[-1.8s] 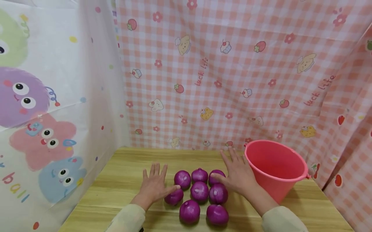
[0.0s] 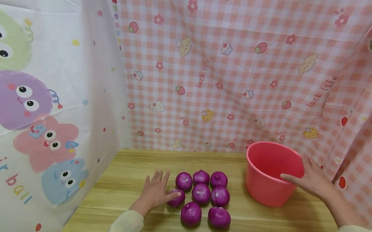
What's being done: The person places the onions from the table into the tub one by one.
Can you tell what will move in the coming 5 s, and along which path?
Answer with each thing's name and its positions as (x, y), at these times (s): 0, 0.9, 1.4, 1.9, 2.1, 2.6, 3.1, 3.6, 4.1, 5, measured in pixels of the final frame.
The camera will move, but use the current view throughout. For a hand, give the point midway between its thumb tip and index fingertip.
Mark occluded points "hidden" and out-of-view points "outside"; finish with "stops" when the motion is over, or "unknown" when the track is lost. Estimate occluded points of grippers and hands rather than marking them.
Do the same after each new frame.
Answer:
pink plastic tub: (274, 173) (262, 169) (263, 169) (261, 169) (258, 169) stops
purple onion: (176, 198) (175, 198) (175, 197) (175, 198) (174, 198) (174, 187) (186, 171) (218, 155) (242, 153) (245, 169)
left hand: (174, 179) (174, 189) (175, 192) (176, 194) (175, 194) (176, 184) (187, 168) (216, 152) (238, 150) (227, 151)
right hand: (286, 160) (271, 161) (271, 161) (266, 159) (264, 159) stops

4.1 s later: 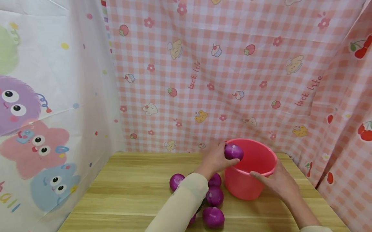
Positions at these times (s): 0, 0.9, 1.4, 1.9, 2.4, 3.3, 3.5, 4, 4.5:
purple onion: (234, 153) (237, 168) stops
left hand: (230, 150) (220, 151) (204, 151) (186, 156) (176, 168) (177, 178) stops

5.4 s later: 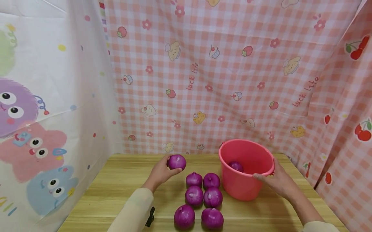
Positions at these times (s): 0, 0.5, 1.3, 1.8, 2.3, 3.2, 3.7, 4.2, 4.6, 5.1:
purple onion: (177, 163) (187, 155) (218, 147) (236, 153) (239, 169) stops
left hand: (178, 160) (187, 152) (217, 145) (234, 149) (226, 148) (197, 153) (184, 167) (179, 183) (178, 196) (181, 207)

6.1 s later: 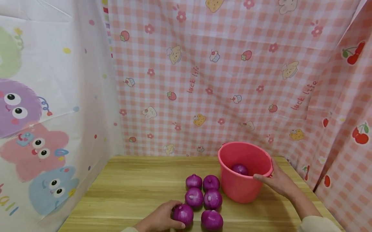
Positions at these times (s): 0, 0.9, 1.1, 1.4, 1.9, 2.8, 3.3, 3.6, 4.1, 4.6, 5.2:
purple onion: (183, 215) (183, 189) (186, 181) (190, 173) (206, 159) (242, 172) stops
left hand: (183, 210) (184, 185) (186, 178) (191, 169) (207, 156) (231, 150) (216, 148) (208, 150) (194, 159) (186, 175) (188, 192)

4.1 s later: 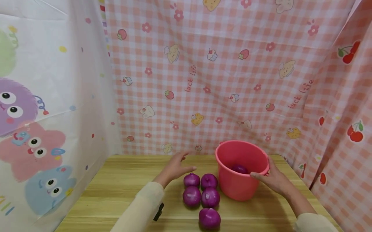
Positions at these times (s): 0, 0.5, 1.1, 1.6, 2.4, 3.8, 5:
purple onion: (192, 197) (192, 197) (192, 197) (191, 196) (191, 196) (187, 177) (204, 153)
left hand: (192, 158) (184, 174) (186, 190) (189, 192) (191, 193) (187, 174) (204, 150)

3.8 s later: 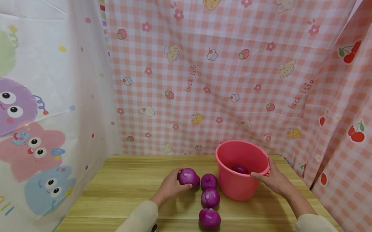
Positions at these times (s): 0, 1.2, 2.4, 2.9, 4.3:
purple onion: (187, 177) (204, 153) (249, 172) stops
left hand: (187, 174) (204, 150) (220, 146) (212, 147) (188, 171)

